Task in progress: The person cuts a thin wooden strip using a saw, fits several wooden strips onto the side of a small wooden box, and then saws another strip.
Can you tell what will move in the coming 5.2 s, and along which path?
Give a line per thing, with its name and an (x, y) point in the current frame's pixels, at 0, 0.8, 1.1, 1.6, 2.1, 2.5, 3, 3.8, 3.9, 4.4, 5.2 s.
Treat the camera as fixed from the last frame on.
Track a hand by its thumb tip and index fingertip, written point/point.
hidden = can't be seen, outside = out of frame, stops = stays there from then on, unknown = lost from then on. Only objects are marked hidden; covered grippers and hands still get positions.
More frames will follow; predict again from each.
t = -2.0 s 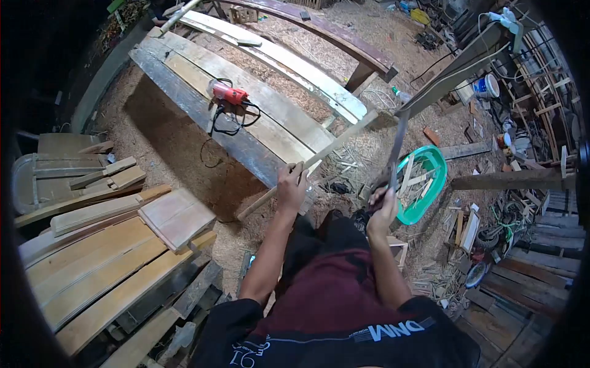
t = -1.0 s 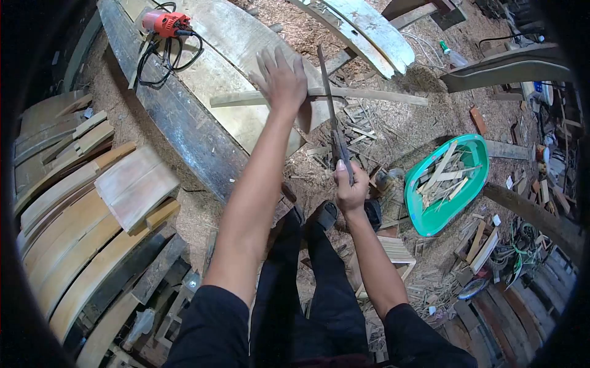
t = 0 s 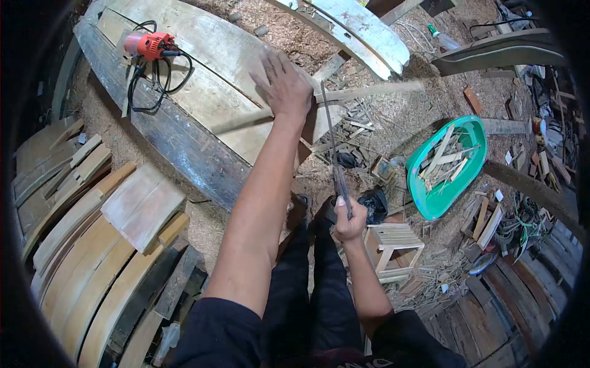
hand saw: (335, 156) (344, 149) (345, 146) (342, 137) (333, 114) (333, 115) (338, 122) (348, 124) (345, 130) (338, 126) (327, 97)
thin wooden strip: (319, 98) (319, 90) (319, 88) (316, 90) (314, 90) (315, 90) (312, 85) (316, 84) (317, 84) (314, 85) (309, 84)
left hand: (296, 68)/(274, 50) (285, 64)/(272, 50) (282, 63)/(273, 49) (283, 63)/(272, 50) (284, 68)/(271, 51) (283, 67)/(271, 49) (278, 61)/(267, 48) stops
right hand: (338, 198)/(339, 210) (359, 192)/(361, 207) (360, 193)/(364, 207) (354, 179)/(360, 194) (348, 158)/(354, 175) (348, 153)/(349, 166) (352, 162)/(356, 178) (376, 160)/(378, 177) (363, 172)/(371, 185) (351, 165)/(352, 176) (342, 141)/(347, 153)

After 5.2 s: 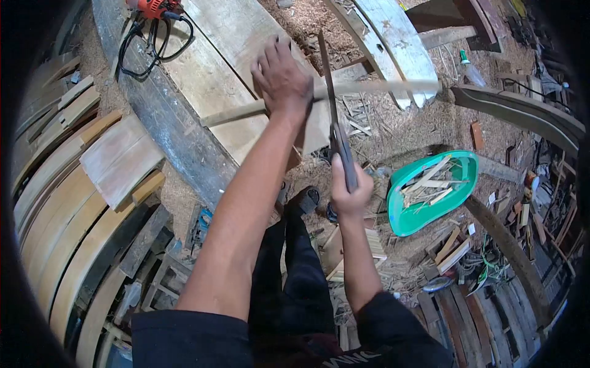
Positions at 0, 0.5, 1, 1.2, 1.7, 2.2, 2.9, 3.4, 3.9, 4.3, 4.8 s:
hand saw: (335, 115) (340, 156) (331, 100) (338, 152) (339, 130) (339, 123) (333, 105) (342, 146) (333, 107) (338, 142) (335, 107)
right hand: (336, 170)/(337, 182) (337, 197)/(338, 204) (336, 143)/(335, 151) (337, 207)/(337, 211) (340, 178)/(342, 189) (343, 172)/(345, 185) (338, 148)/(339, 165) (339, 191)/(339, 205) (338, 158)/(339, 172) (337, 186)/(336, 196) (343, 151)/(344, 166)

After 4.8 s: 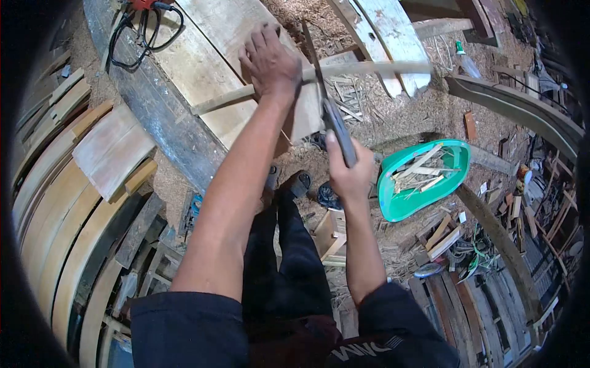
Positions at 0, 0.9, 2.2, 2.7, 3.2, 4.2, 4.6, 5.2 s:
hand saw: (324, 95) (412, 134) hidden outside outside outside outside outside
thin wooden strip: (311, 74) (315, 68) outside outside outside outside outside outside
left hand: (283, 47)/(275, 28) (319, 54)/(311, 41) unknown
right hand: (331, 138)/(332, 153) (384, 171)/(381, 186) outside outside outside outside outside outside

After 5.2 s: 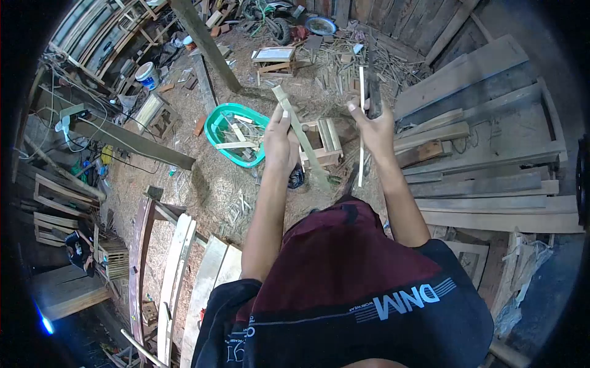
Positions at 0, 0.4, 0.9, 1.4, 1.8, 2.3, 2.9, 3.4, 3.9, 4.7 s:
hand saw: (373, 81) (379, 99) (379, 129) (367, 159) (356, 152) stops
thin wooden strip: (361, 127) (359, 129) (350, 145) (350, 165) (355, 148) (356, 145) (334, 139) (319, 139) stops
wooden strip offcut: (299, 132) (325, 147) (341, 180) (340, 181) (345, 162) (348, 166) (339, 165) stops
left hand: (287, 111)/(289, 98) (347, 141)/(344, 136) (350, 157)/(353, 156) (349, 175)/(350, 174) (355, 156)/(356, 156) (354, 159)/(355, 159) (335, 151)/(335, 150) (319, 143)/(317, 142) stops
right hand: (352, 105)/(361, 108) (357, 111)/(367, 113) (371, 143)/(375, 148) (359, 171)/(363, 171) (362, 144)/(362, 145) (356, 143)/(355, 143) (335, 141)/(335, 141) stops

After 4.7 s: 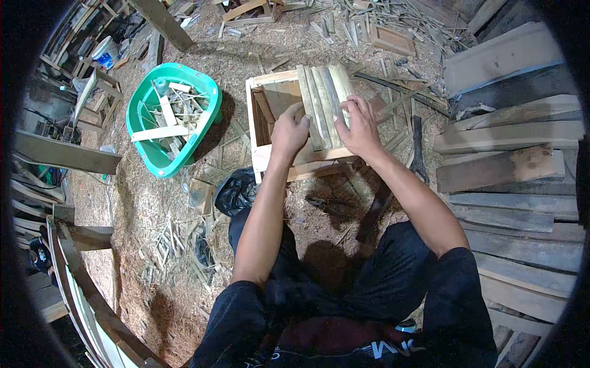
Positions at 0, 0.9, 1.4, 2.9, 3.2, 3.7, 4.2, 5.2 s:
thin wooden strip: (309, 108) (309, 108) (308, 108) (310, 126) (312, 125) (306, 124) (311, 124) (310, 117)
left hand: (307, 116)/(301, 109) (308, 119)/(302, 110) (308, 117)/(299, 108) (282, 115)/(280, 105) (305, 118)/(305, 113) (301, 119)/(298, 114) (309, 124)/(304, 117) (303, 111)/(301, 106)
right hand: (340, 117)/(345, 106) (339, 118)/(344, 105) (338, 119)/(344, 106) (346, 130)/(344, 117) (319, 141)/(319, 137) (318, 163)/(318, 167) (319, 164)/(319, 165) (322, 161)/(328, 158)

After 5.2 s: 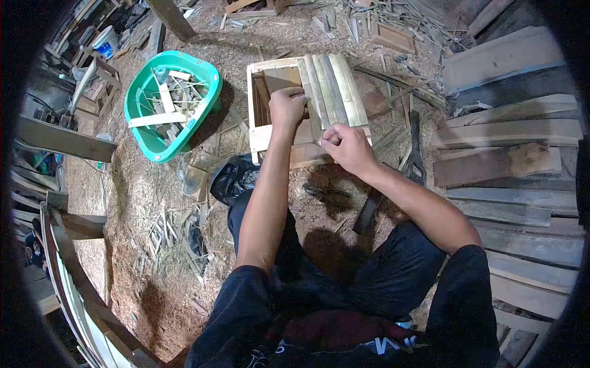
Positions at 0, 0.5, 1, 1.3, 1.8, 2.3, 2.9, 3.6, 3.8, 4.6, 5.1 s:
right hand: (322, 143)/(328, 141) (325, 144)/(333, 128) (323, 135)/(322, 127) (325, 131)/(323, 127) (324, 131)/(326, 120) (320, 137)/(325, 116) (321, 141)/(323, 110) (323, 135)/(322, 114) (322, 135)/(322, 119) stops

